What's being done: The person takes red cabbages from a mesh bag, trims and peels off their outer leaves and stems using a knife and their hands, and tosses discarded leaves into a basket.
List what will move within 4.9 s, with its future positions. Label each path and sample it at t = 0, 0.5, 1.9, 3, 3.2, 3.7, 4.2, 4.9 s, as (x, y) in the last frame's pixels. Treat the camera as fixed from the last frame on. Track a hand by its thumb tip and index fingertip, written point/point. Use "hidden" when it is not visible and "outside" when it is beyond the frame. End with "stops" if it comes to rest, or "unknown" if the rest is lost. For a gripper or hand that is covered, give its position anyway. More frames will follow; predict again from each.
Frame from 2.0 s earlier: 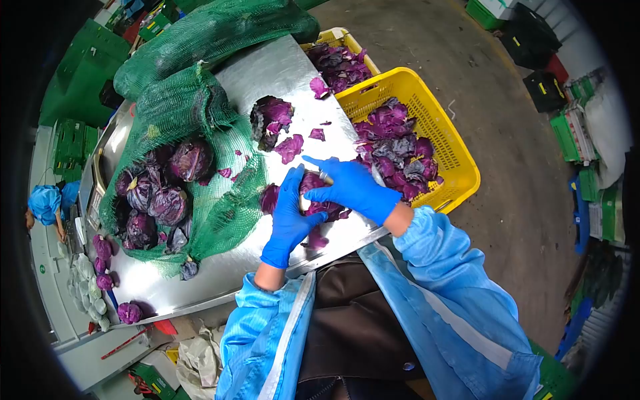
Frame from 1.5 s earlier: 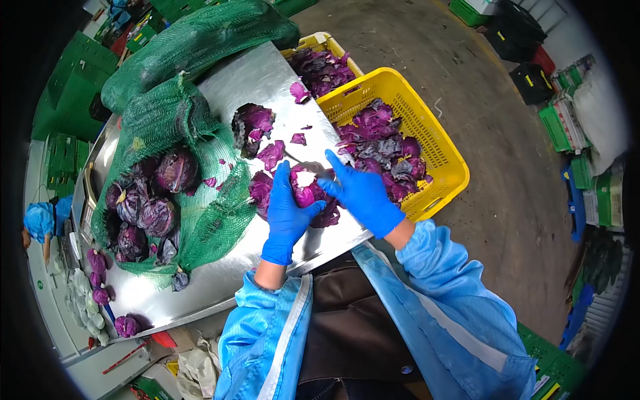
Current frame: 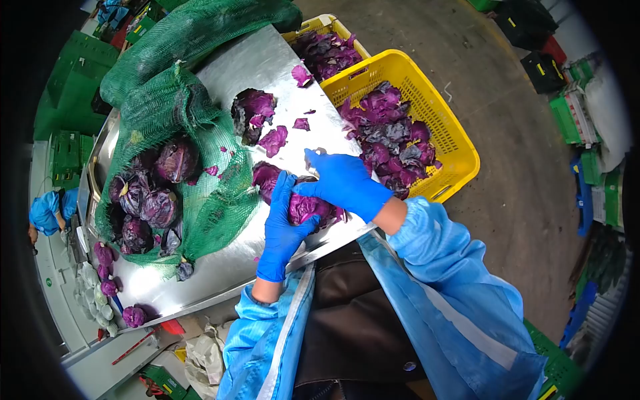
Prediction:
small knife: (311, 166) (315, 171) (354, 126) (309, 169) (311, 171) (321, 140) (352, 154) (300, 167)
red cabbage: (308, 205) (296, 202) (283, 204) (311, 174) (314, 173) (323, 180) (309, 194) (302, 195)
left hand: (315, 220)/(292, 176) (309, 213)/(274, 184) (248, 199)/(263, 185) (337, 188)/(305, 158) (338, 188)/(305, 156) (344, 197)/(299, 163) (328, 212)/(282, 180) (322, 212)/(282, 179)
right hand: (300, 186)/(306, 154) (316, 196)/(318, 164) (354, 143)/(361, 132) (332, 186)/(331, 151) (335, 188)/(334, 156) (325, 149)/(339, 152) (331, 165)/(356, 143) (309, 196)/(321, 173)

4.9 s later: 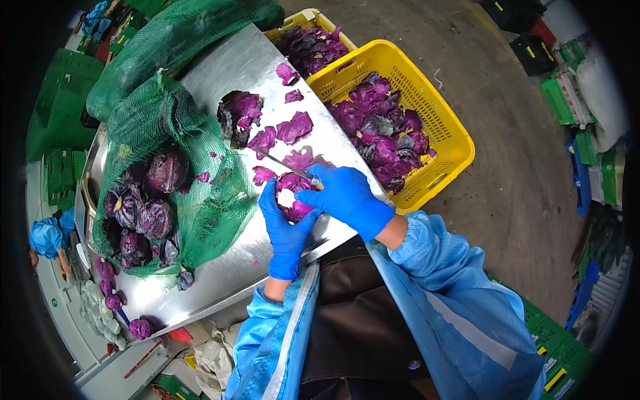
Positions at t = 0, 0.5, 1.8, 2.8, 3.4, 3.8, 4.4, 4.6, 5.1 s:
small knife: (290, 168) (285, 171) (337, 187) (282, 181) (324, 162) (319, 183) (299, 165) (331, 129) (336, 125)
red cabbage: (295, 196) (293, 199) (296, 208) (289, 209) (296, 208) (289, 205) (289, 212) (280, 213) (244, 225)
left hand: (316, 212)/(273, 181) (315, 216)/(271, 187) (318, 223)/(274, 196) (302, 229)/(269, 186) (309, 223)/(273, 189) (276, 215)/(272, 192) (262, 219)/(270, 203) (256, 217)/(272, 198) (243, 221)/(266, 195)
right hand: (301, 198)/(312, 173) (296, 205)/(314, 180) (335, 192)/(340, 191) (294, 203)/(292, 179) (309, 172)/(315, 169) (309, 200)/(313, 174) (320, 187)/(319, 171) (344, 151)/(351, 124) (329, 140)/(335, 122)

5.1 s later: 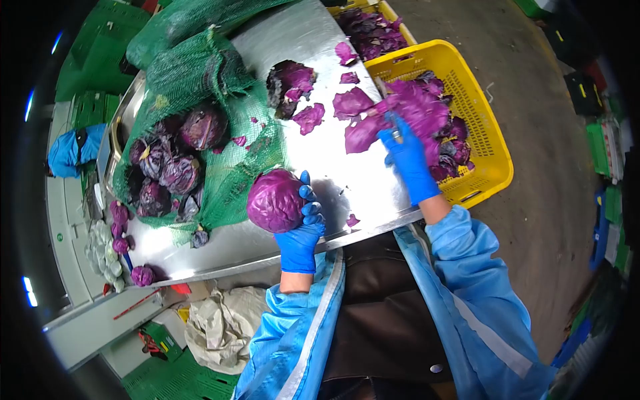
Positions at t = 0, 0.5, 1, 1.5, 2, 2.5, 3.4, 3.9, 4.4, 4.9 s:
small knife: (390, 118) (357, 170) (379, 169) (377, 163) (369, 166) (369, 167) (202, 186) (123, 251) (200, 222) (281, 195)
red cabbage: (277, 201) (183, 258) (146, 272) stops
red cabbage: hidden hidden hidden hidden (156, 133) (157, 122) (278, 162) (278, 172) (283, 172) (274, 175)
dark red cabbage: (204, 127) (204, 127) (204, 127) (204, 127) (201, 129) (243, 126) stops
left hand: (275, 195)/(305, 174) (170, 267)/(174, 252) (137, 220)/(144, 204) (173, 175)/(181, 167) (198, 153)/(183, 140) (171, 115)/(153, 103) (287, 179)/(271, 147) (294, 194)/(267, 146) (293, 196)/(269, 147) (288, 207)/(260, 154)
right hand: (380, 132)/(389, 114) (356, 199)/(353, 192) (371, 188)/(369, 185) (370, 185)/(369, 186) (365, 186)/(370, 191) (367, 187)/(369, 192) (229, 210)/(223, 193) (190, 254)/(179, 231) (186, 260)/(172, 229) (269, 206)/(271, 180)

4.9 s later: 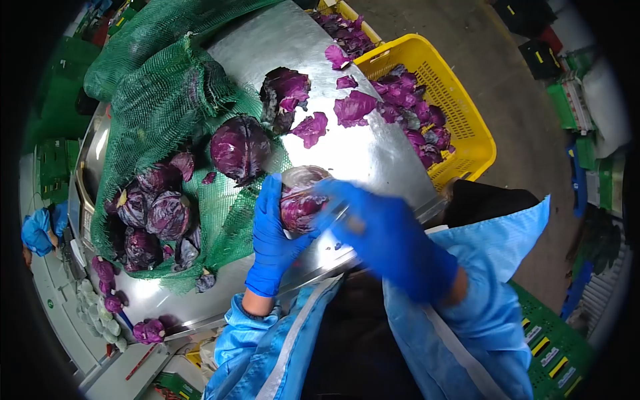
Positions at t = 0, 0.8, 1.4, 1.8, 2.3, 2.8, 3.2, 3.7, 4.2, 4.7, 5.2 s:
small knife: (345, 222) (341, 183) (344, 172) (374, 157) (375, 135) (384, 138) (346, 162) (387, 125) (398, 143) (354, 137) (365, 133)
red cabbage: (305, 199) (319, 181) (319, 183) (347, 154) (339, 173) (340, 166) (341, 183) (346, 199) (338, 186) (345, 168) (347, 160)
purple cabbage leaf: hidden hidden hidden hidden hidden (373, 154) (380, 176) (393, 222) stops
left hand: (319, 230)/(278, 178) (336, 210)/(288, 158) (340, 211)/(287, 164) (355, 180)/(321, 127) (343, 204)/(323, 143) (356, 193)/(314, 134) (354, 213)/(316, 145) (350, 234)/(333, 168) (356, 208)/(303, 163) (363, 194)/(310, 138) (370, 184)/(312, 133)
right hand: (335, 238)/(325, 208) (351, 204)/(359, 201) (348, 192)/(345, 164) (377, 176)/(372, 131) (356, 146)/(363, 113) (380, 145)/(388, 145) (340, 170)/(348, 136) (384, 150)/(393, 132) (389, 154)/(399, 136) (355, 172)/(379, 119) (367, 149)/(371, 128)

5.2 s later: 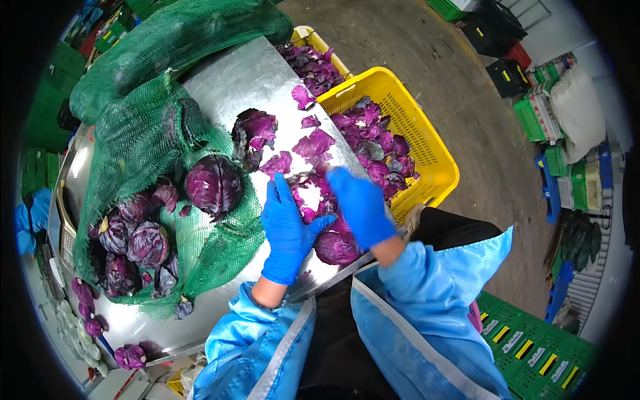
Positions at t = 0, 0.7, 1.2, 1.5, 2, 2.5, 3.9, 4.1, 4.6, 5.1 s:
small knife: (325, 172) (349, 170) (307, 184) (296, 165) (325, 174) (340, 169) (386, 154) (317, 174) (314, 167) (327, 150)
red cabbage: (308, 198) (306, 199) (305, 196) (302, 205) (307, 214) (324, 184) (324, 183) (322, 183) (325, 189) (328, 201)
left hand: (330, 218)/(277, 174) (319, 218)/(284, 177) (317, 216)/(292, 169) (309, 227)/(283, 178) (293, 234)/(294, 188) (339, 207)/(297, 157) (337, 200)/(308, 154) (337, 204)/(302, 153) (335, 200)/(300, 151) (336, 218)/(310, 165)
right hand: (327, 187)/(330, 168) (345, 186)/(357, 184) (312, 200)/(321, 162) (307, 184)/(314, 168) (307, 188)/(311, 152) (339, 195)/(358, 169) (371, 163)/(383, 140) (331, 196)/(339, 157) (325, 176)/(332, 162) (318, 163)/(327, 138)

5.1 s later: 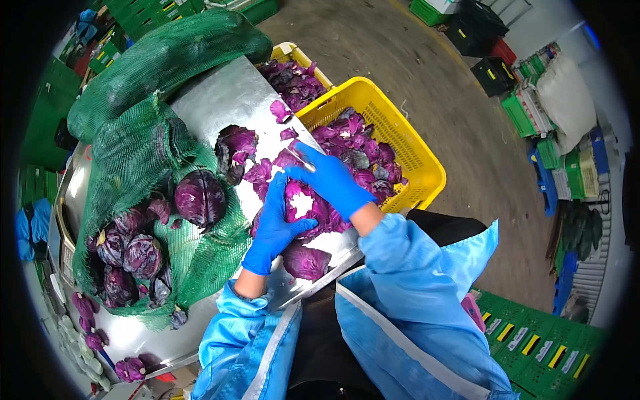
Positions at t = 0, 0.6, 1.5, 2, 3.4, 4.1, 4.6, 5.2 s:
small knife: (300, 159) (313, 184) (334, 196) (291, 186) (318, 143) (317, 180) (313, 187) (368, 151)
red cabbage: (304, 207) (305, 208) (280, 222) (289, 216) (291, 211) (310, 195) (313, 196) (305, 204)
left hand: (313, 223)/(285, 173) (322, 229)/(284, 187) (290, 239)/(253, 200) (296, 242)/(262, 200) (312, 230)/(260, 193) (323, 219)/(284, 172) (331, 211)/(284, 169) (321, 225)/(276, 189)
right hand: (291, 171)/(300, 148) (304, 198)/(308, 183) (331, 206)/(326, 198) (294, 208)/(293, 184) (308, 163)/(312, 166) (321, 209)/(342, 166) (329, 205)/(336, 177) (356, 166)/(367, 160)

